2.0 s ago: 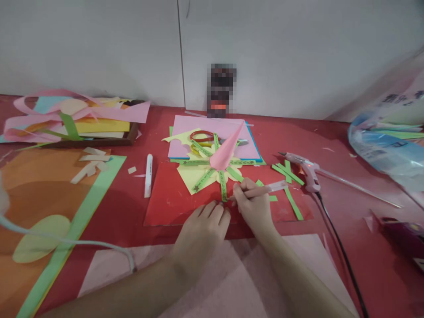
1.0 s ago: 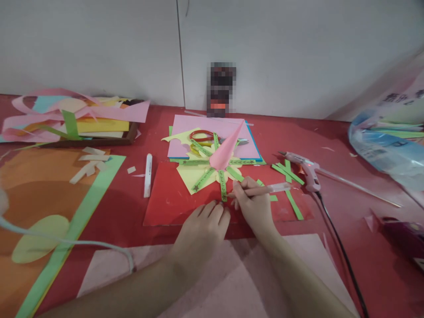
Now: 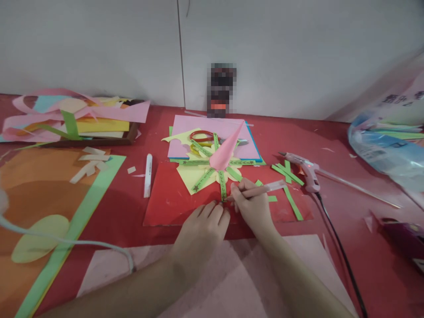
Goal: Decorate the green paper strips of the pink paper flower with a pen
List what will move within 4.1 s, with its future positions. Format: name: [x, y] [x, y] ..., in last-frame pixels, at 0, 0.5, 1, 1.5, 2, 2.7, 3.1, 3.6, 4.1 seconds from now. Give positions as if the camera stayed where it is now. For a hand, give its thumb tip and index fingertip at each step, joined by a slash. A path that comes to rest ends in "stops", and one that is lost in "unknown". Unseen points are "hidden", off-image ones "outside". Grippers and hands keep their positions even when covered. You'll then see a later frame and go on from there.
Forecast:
pink paper flower with green strips: [221, 161] [221, 161] [221, 161] [221, 161] [221, 161] [221, 161] [222, 162] [225, 157] [227, 152]
pink pen with clear cap: [256, 192] [258, 191] [259, 190] [259, 190] [258, 190] [278, 185] [292, 182] [301, 181] [302, 181]
left hand: [218, 219]/[226, 213] [219, 219]/[226, 212] [219, 219]/[226, 212] [218, 219]/[226, 212] [219, 219]/[226, 212] [222, 219]/[227, 211] [220, 177]/[222, 176] [242, 131]/[247, 129] [246, 121]/[251, 125]
right hand: [232, 184]/[243, 199] [234, 184]/[243, 197] [234, 183]/[242, 197] [234, 183]/[243, 197] [235, 184]/[245, 198] [254, 175]/[258, 190] [268, 169]/[271, 185] [277, 166]/[276, 183] [279, 166]/[277, 181]

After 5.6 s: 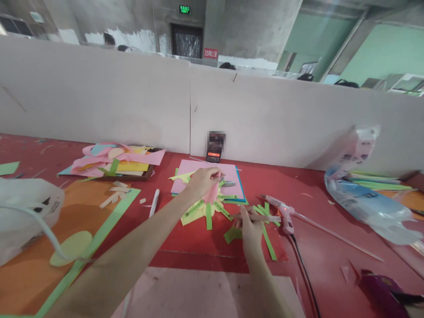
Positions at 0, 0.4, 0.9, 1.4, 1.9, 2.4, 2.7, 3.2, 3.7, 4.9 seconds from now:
pink pen with clear cap: [258, 217] [254, 217] [248, 216] [245, 208] [240, 205] [237, 208] [239, 216] [230, 207] stops
left hand: [221, 177]/[225, 178] [207, 186]/[213, 179] [207, 226]/[213, 215] stops
right hand: [241, 205]/[243, 219] [240, 205]/[241, 219] [236, 205]/[238, 217] [234, 196]/[232, 208] [232, 195]/[227, 206] [226, 198]/[225, 207] [225, 204]/[223, 212] [220, 200]/[219, 208] [217, 199]/[221, 206] [223, 198]/[225, 206]

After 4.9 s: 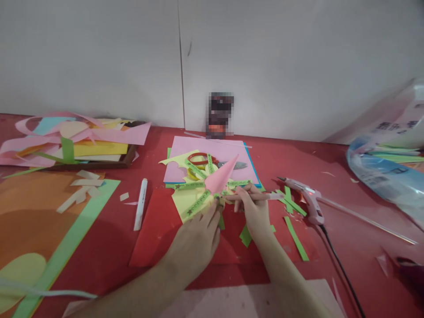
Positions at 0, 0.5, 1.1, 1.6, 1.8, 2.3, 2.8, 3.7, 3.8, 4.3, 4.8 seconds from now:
pink pen with clear cap: [250, 197] [252, 197] [251, 197] [246, 200] [246, 200] [246, 199] [266, 199] [245, 195] [246, 195] [254, 197] [261, 200]
left hand: [217, 227]/[223, 209] [219, 228]/[220, 205] [208, 232]/[221, 219] [211, 232]/[222, 219] [212, 231]/[222, 218] [212, 231]/[222, 219] [214, 230]/[222, 218] [219, 227]/[224, 212] stops
right hand: [238, 187]/[241, 198] [237, 186]/[241, 197] [236, 187]/[239, 197] [228, 191]/[233, 200] [228, 191]/[232, 201] [230, 189]/[234, 200] [257, 184]/[252, 181] [237, 194]/[236, 185] [238, 194]/[237, 185] [246, 188]/[244, 182] [253, 187]/[249, 184]

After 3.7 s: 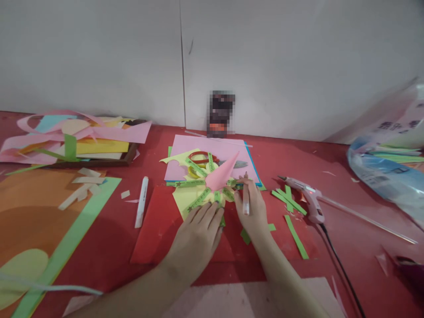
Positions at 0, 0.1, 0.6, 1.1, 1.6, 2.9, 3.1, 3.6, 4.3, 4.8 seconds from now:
pink pen with clear cap: [246, 193] [246, 194] [254, 196] [261, 198] [263, 200] [247, 199] stops
right hand: [237, 192]/[237, 184] [238, 192]/[238, 184] [246, 186]/[245, 180] [253, 186]/[250, 182] [257, 186]/[250, 185] [230, 189]/[237, 200] stops

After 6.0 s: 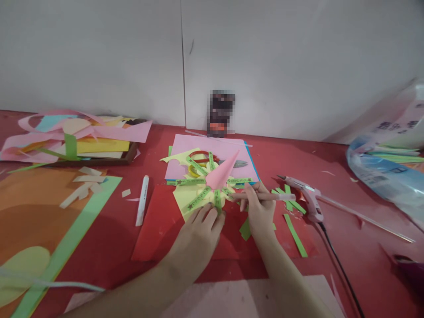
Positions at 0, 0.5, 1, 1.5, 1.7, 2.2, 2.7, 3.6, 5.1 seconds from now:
pink paper flower with green strips: [217, 179] [217, 179] [217, 179] [217, 179] [217, 179] [217, 179] [217, 179] [218, 169] [218, 169]
pink pen with clear cap: [261, 197] [266, 197] [248, 199] [248, 200] [248, 198] [249, 198] [271, 208] [257, 205] [247, 201]
left hand: [214, 227]/[223, 214] [216, 224]/[224, 214] [231, 246]/[237, 239] [229, 246]/[234, 241] [229, 246]/[235, 240] [227, 244]/[234, 241] [226, 244]/[234, 240] [214, 223]/[221, 214] [211, 224]/[219, 212]
right hand: [245, 183]/[249, 197] [252, 182]/[252, 196] [230, 189]/[234, 203] [227, 191]/[236, 204] [228, 191]/[235, 203] [229, 190]/[236, 203] [248, 187]/[231, 192] [239, 189]/[224, 180] [226, 190]/[234, 202]

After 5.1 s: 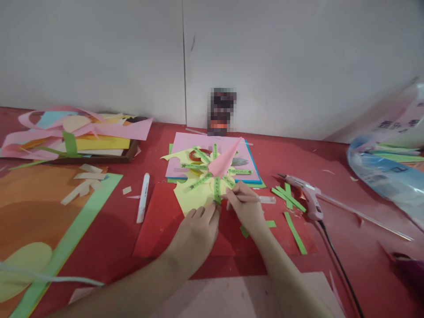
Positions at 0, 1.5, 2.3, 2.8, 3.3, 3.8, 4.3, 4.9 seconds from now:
left hand: [211, 221]/[219, 210] [209, 225]/[219, 213] stops

